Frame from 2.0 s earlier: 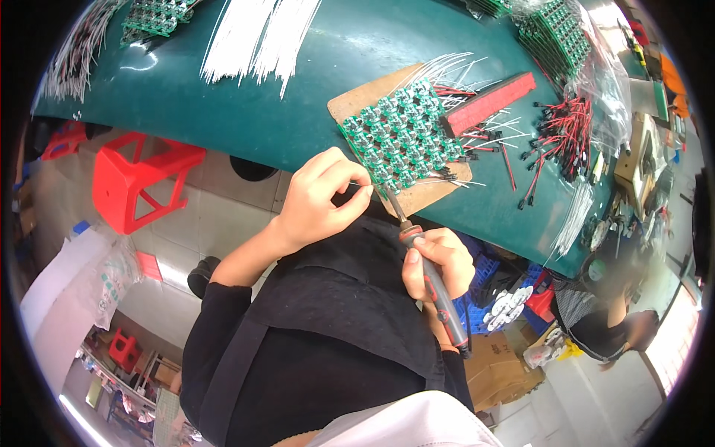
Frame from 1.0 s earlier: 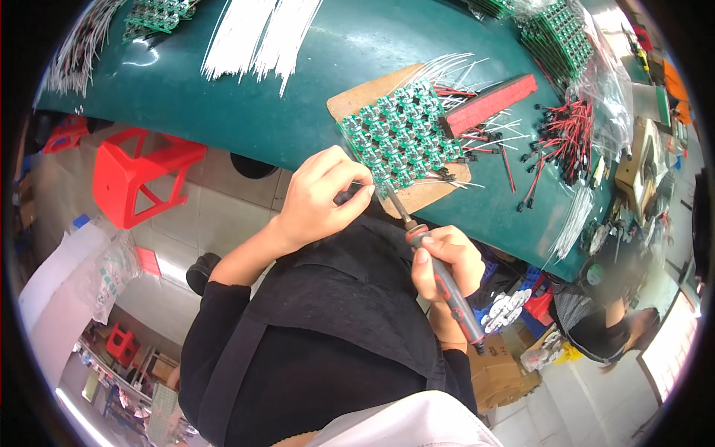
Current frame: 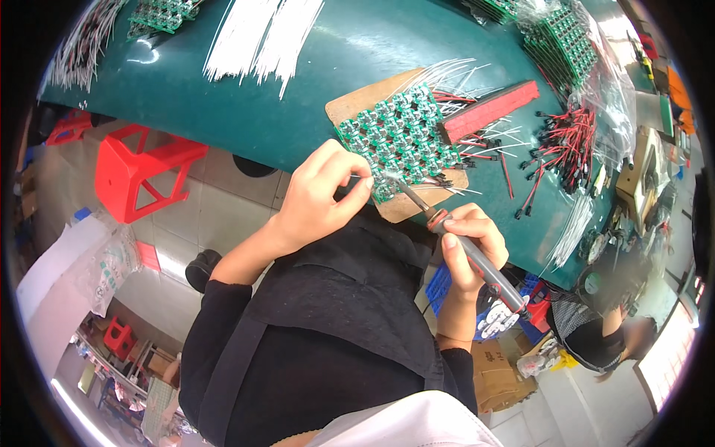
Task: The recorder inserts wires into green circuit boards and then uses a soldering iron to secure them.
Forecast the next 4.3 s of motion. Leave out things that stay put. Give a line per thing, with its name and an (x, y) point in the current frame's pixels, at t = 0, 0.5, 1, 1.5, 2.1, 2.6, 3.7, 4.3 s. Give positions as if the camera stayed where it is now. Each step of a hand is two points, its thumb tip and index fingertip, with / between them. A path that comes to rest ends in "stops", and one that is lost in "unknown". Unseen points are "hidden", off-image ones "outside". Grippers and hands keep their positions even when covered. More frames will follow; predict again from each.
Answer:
gray and red soldering iron: (468, 248) (457, 249) (449, 257) (472, 251) (478, 231) (490, 228) (500, 219) (503, 218)
thin silver solder wire: (373, 177) (380, 176) (345, 173) (380, 175) (396, 168) (414, 161) (431, 145) (435, 148)
left hand: (366, 179)/(363, 174) (368, 176)/(371, 170) (339, 180)/(330, 174) (369, 175)/(367, 171) (385, 172)/(384, 169) (402, 168)/(402, 164) (423, 149)/(424, 139) (424, 156)/(425, 151)
right hand: (442, 231)/(448, 224) (432, 231)/(440, 223) (422, 238)/(429, 230) (440, 231)/(447, 223) (450, 216)/(456, 208) (463, 211)/(471, 202) (472, 206)/(480, 195) (479, 203)/(486, 193)

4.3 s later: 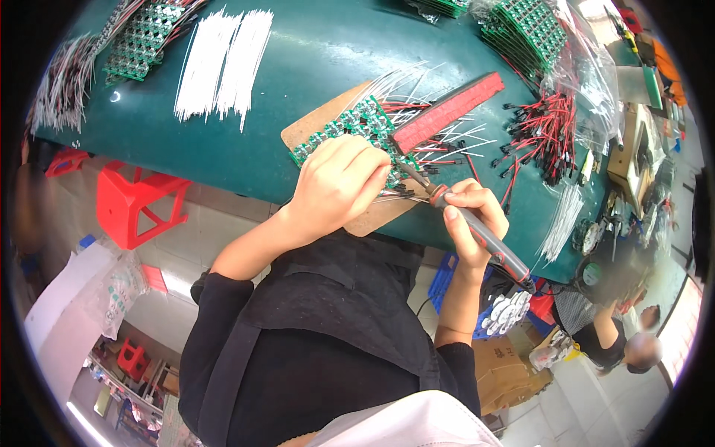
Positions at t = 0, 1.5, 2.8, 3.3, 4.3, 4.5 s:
gray and red soldering iron: (471, 222) (426, 244) (392, 269) (381, 278) (356, 288) (352, 287)
thin silver solder wire: (392, 160) (388, 149) (360, 172) (342, 182) (331, 193) (333, 190)
left hand: (382, 169)/(380, 164) (376, 155)/(378, 149) (349, 176)/(348, 170) (333, 182)/(331, 179) (324, 194)/(322, 187) (325, 192)/(322, 186)
right hand: (445, 209)/(450, 199) (411, 216)/(423, 211) (374, 235)/(385, 236) (367, 247)/(377, 245) (344, 255)/(350, 254) (342, 254)/(347, 253)

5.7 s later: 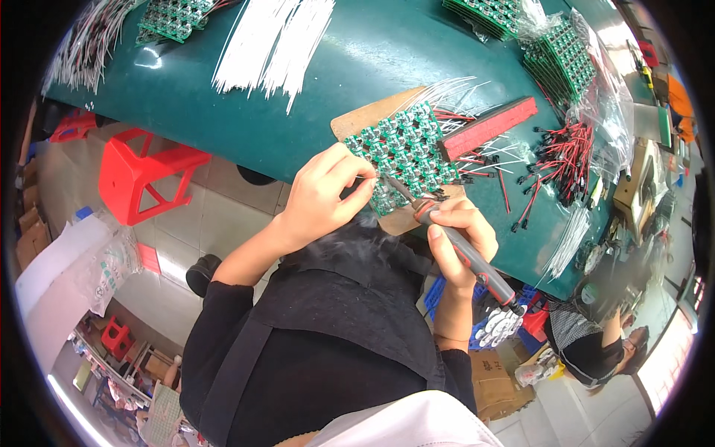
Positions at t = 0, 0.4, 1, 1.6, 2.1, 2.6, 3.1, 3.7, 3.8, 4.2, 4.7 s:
gray and red soldering iron: (458, 242) (455, 244) (459, 244) (471, 229) (457, 241) (479, 228) (490, 222) (497, 213) (497, 214) (489, 236) (454, 234)
thin silver solder wire: (377, 178) (369, 169) (355, 167) (390, 170) (391, 170) (407, 161) (432, 194) (427, 150) (427, 151) (414, 135) (423, 141)
left hand: (368, 181)/(368, 174) (367, 176)/(365, 172) (347, 174)/(340, 170) (380, 172)/(381, 169) (381, 173)/(383, 168) (396, 165)/(397, 161) (414, 185)/(414, 179) (418, 156)/(418, 151) (416, 156)/(418, 152) (408, 139)/(409, 131) (413, 141)/(417, 134)
right hand: (429, 226)/(437, 216) (426, 228)/(432, 219) (431, 231)/(436, 221) (442, 219)/(449, 208) (436, 221)/(445, 214) (456, 214)/(465, 205) (460, 209)/(466, 198) (470, 202)/(478, 190) (470, 203)/(476, 191) (466, 213)/(479, 207) (442, 203)/(452, 201)

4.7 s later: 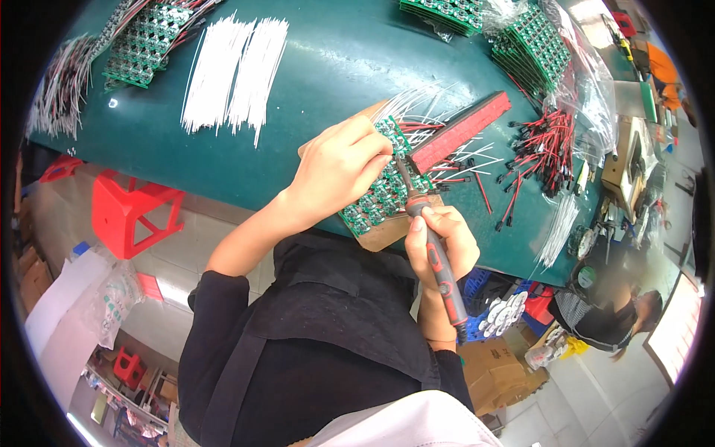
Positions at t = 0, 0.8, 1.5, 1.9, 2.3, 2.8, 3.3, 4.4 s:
gray and red soldering iron: (432, 245) (414, 257) (398, 268) (398, 276) (380, 277) (375, 288) (360, 289) (432, 232)
thin silver solder wire: (392, 155) (380, 165) (366, 174) (345, 172) (351, 186) (328, 193) (337, 193) (326, 181)
left hand: (382, 156)/(384, 150) (370, 169)/(368, 164) (357, 179)/(356, 173) (341, 177)/(340, 172) (343, 187)/(344, 181) (324, 195)/(320, 190) (330, 195)/(329, 187) (324, 187)/(319, 182)
right hand: (417, 216)/(427, 213) (399, 227)/(406, 224) (380, 238)/(390, 236) (380, 243)/(391, 241) (365, 246)/(375, 246) (360, 256)/(366, 255) (348, 257)/(352, 255) (400, 227)/(401, 217)

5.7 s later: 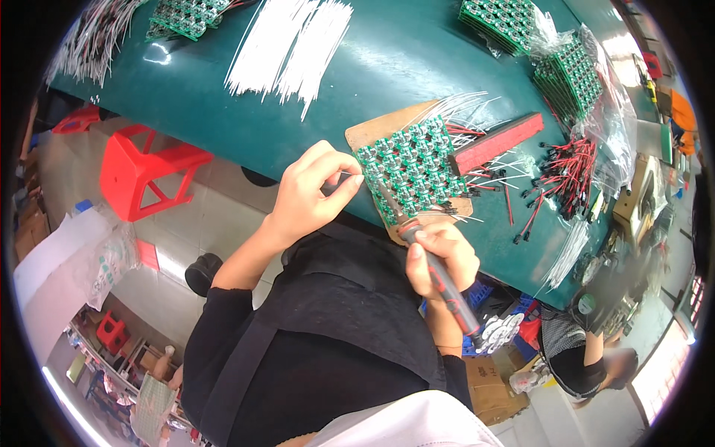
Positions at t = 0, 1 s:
gray and red soldering iron: (432, 264) (477, 227)
thin silver solder wire: (361, 175) (396, 167)
left hand: (358, 176)/(356, 171) (387, 171)/(388, 167)
right hand: (413, 240)/(424, 236) (448, 217)/(454, 204)

